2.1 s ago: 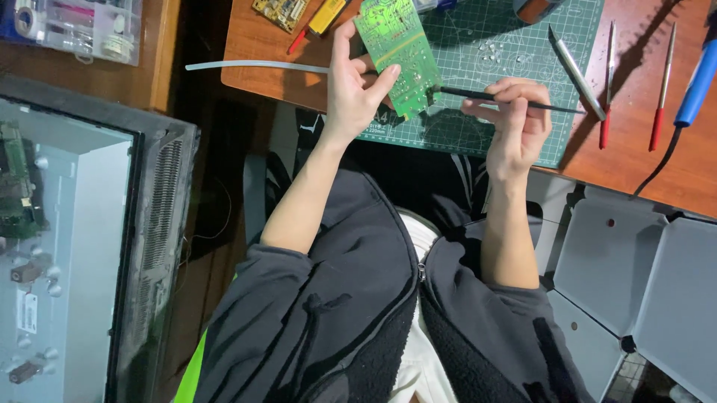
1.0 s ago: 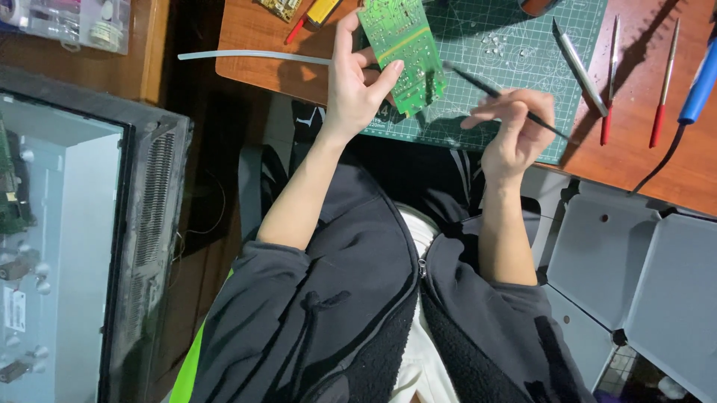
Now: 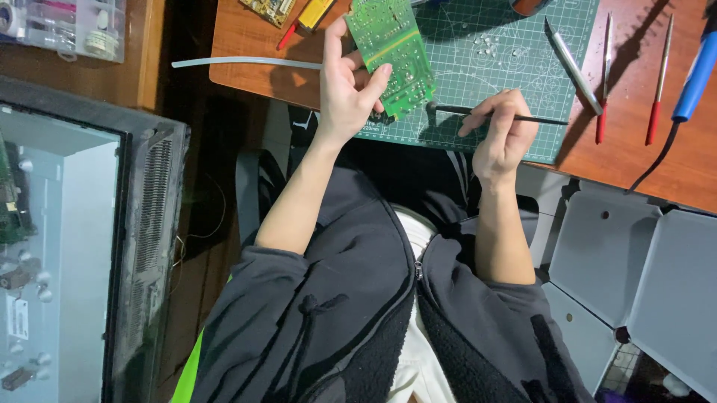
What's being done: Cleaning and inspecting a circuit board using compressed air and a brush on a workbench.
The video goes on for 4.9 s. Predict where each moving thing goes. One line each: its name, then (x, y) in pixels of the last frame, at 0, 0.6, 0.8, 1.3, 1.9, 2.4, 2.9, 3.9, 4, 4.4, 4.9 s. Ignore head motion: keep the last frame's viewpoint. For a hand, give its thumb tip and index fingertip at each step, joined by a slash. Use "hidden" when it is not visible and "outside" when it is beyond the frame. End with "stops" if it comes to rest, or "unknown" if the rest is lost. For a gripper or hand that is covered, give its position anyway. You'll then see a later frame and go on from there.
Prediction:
thin black brush: (497, 114) (506, 115) (490, 113) (475, 119) (482, 124) (464, 120) (464, 131) (468, 130) (464, 135) (476, 138) (477, 144)
left hand: (390, 66)/(359, 23) (390, 68)/(363, 33) (391, 68)/(366, 37) (393, 66)/(365, 31) (392, 66)/(365, 31) (394, 68)/(367, 34) (394, 68)/(365, 31) (392, 68)/(358, 29) stops
right hand: (509, 104)/(475, 116) (501, 99)/(483, 105) (493, 107)/(469, 107) (480, 110)/(457, 106) (478, 103)/(461, 115) (459, 117)/(448, 121) (452, 125)/(444, 123) (465, 116)/(441, 120) (452, 122)/(436, 120) (465, 112)/(443, 126) (485, 115)/(443, 132)

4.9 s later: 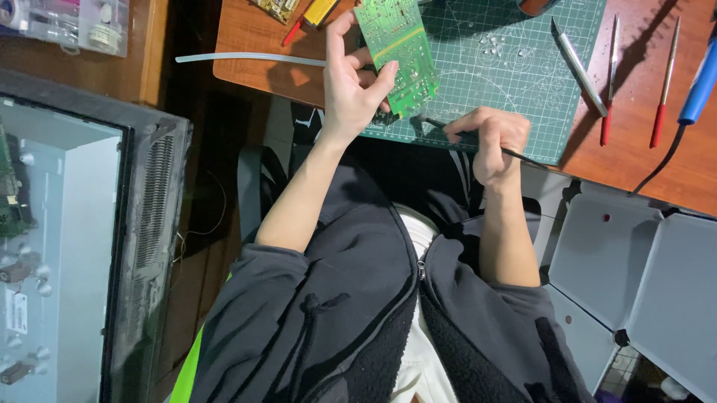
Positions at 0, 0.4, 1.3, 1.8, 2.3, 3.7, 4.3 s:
thin black brush: (482, 143) (474, 134) (481, 128) (474, 131) (480, 120) (479, 127) (480, 127)
right hand: (490, 115)/(447, 131) (467, 111)/(444, 116) (467, 99)/(462, 112) (457, 114)/(445, 127) (480, 97)/(475, 89) (479, 99)/(452, 114) (481, 96)/(454, 116)

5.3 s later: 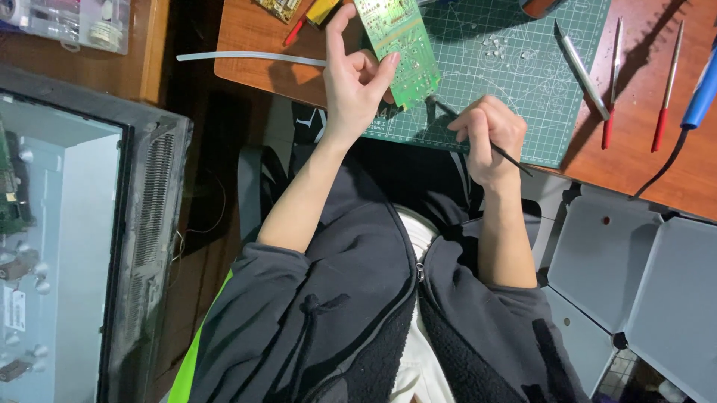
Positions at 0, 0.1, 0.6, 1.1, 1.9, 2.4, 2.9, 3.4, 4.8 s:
thin black brush: (479, 137) (485, 133) (484, 134) (485, 132) (476, 140) (482, 136) (472, 144) (479, 146) (494, 121)
right hand: (480, 109)/(453, 131) (484, 109)/(456, 129) (477, 107)/(455, 136) (481, 106)/(459, 131) (469, 109)/(455, 127) (475, 106)/(458, 126) (469, 118)/(442, 139) (456, 113)/(454, 135) (482, 103)/(461, 112)

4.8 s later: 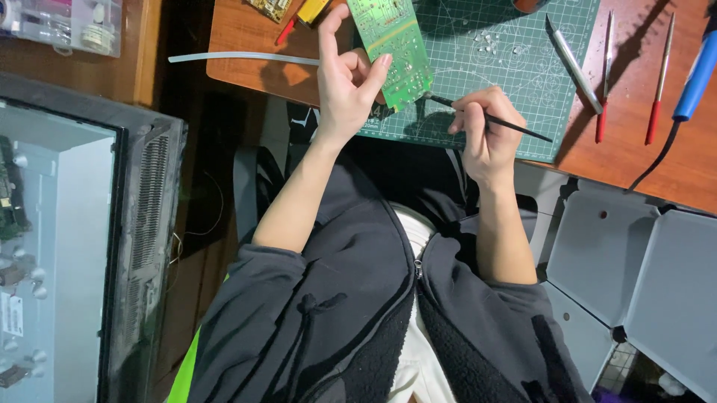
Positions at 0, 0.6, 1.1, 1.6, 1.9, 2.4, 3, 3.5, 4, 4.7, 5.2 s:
thin black brush: (487, 118) (476, 123) (492, 123) (487, 121) (480, 117) (478, 118) (477, 118) (476, 142) (467, 140) (464, 127) (460, 116)
right hand: (474, 100)/(455, 109) (459, 110)/(448, 122) (476, 104)/(454, 126) (465, 107)/(457, 118) (473, 104)/(453, 109) (467, 110)/(448, 112) (469, 103)/(454, 107) (474, 131)/(447, 141) (473, 116)/(440, 135) (454, 115)/(437, 121) (458, 94)/(438, 118)

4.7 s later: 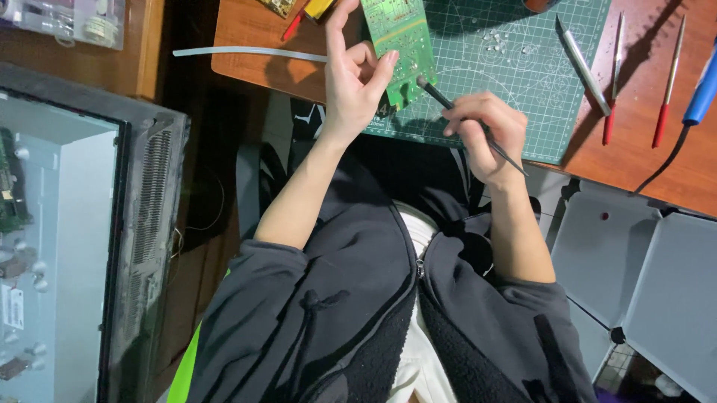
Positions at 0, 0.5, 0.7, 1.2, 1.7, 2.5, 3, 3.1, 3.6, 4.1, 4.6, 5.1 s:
green circuit board: (399, 38) (401, 38) (394, 38) (398, 31) (403, 48) (430, 76) (430, 78) (429, 77) (428, 75) (424, 75) stops
thin black brush: (473, 127) (468, 115) (505, 107) (472, 107) (466, 122) (520, 136) (496, 138) (495, 143) (501, 149) (495, 140) (499, 144) (478, 138)
left hand: (395, 55)/(356, 6) (396, 57)/(358, 8) (392, 57)/(351, 3) (393, 56)/(365, 2) (399, 66)/(376, 6) (412, 83)/(400, 30) (417, 82)/(403, 24) (417, 82)/(402, 23) (415, 80)/(398, 23) (415, 84)/(394, 27) (413, 80)/(390, 28) (410, 81)/(388, 25)
right hand: (463, 114)/(445, 120) (467, 93)/(446, 116) (513, 72)/(467, 108) (481, 87)/(452, 112) (465, 96)/(439, 124) (518, 106)/(490, 143) (487, 108)/(464, 136) (483, 111)/(462, 141) (492, 117)/(466, 146) (534, 125)/(466, 139) (526, 116)/(466, 145) (500, 127)/(449, 133)

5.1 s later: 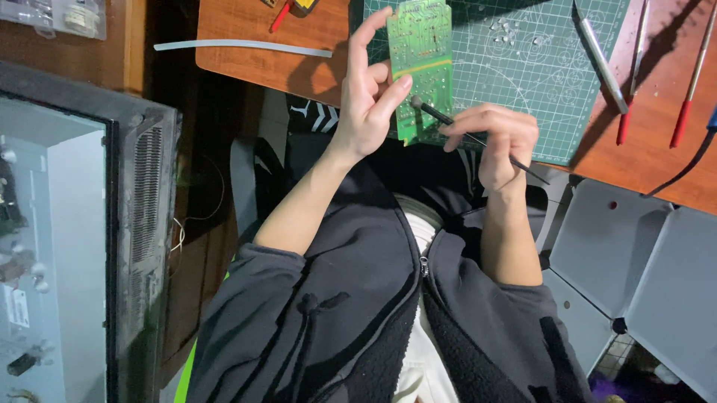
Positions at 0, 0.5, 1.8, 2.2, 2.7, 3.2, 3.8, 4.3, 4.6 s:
thin black brush: (481, 142) (492, 151) (505, 142) (522, 117) (507, 145) (504, 151) (528, 145) (521, 150) (521, 150)
left hand: (409, 77)/(385, 16) (411, 77)/(383, 18) (417, 80)/(382, 20) (414, 79)/(377, 20) (411, 76)/(372, 18) (414, 77)/(379, 15) (414, 75)/(382, 11) (419, 77)/(408, 26) (421, 79)/(421, 40)
right hand: (504, 133)/(450, 134) (502, 129)/(453, 148) (520, 110)/(470, 134) (525, 104)/(515, 101) (529, 119)/(478, 141) (516, 118)/(481, 145) (543, 116)/(490, 137) (537, 125)/(489, 141) (521, 114)/(485, 149)

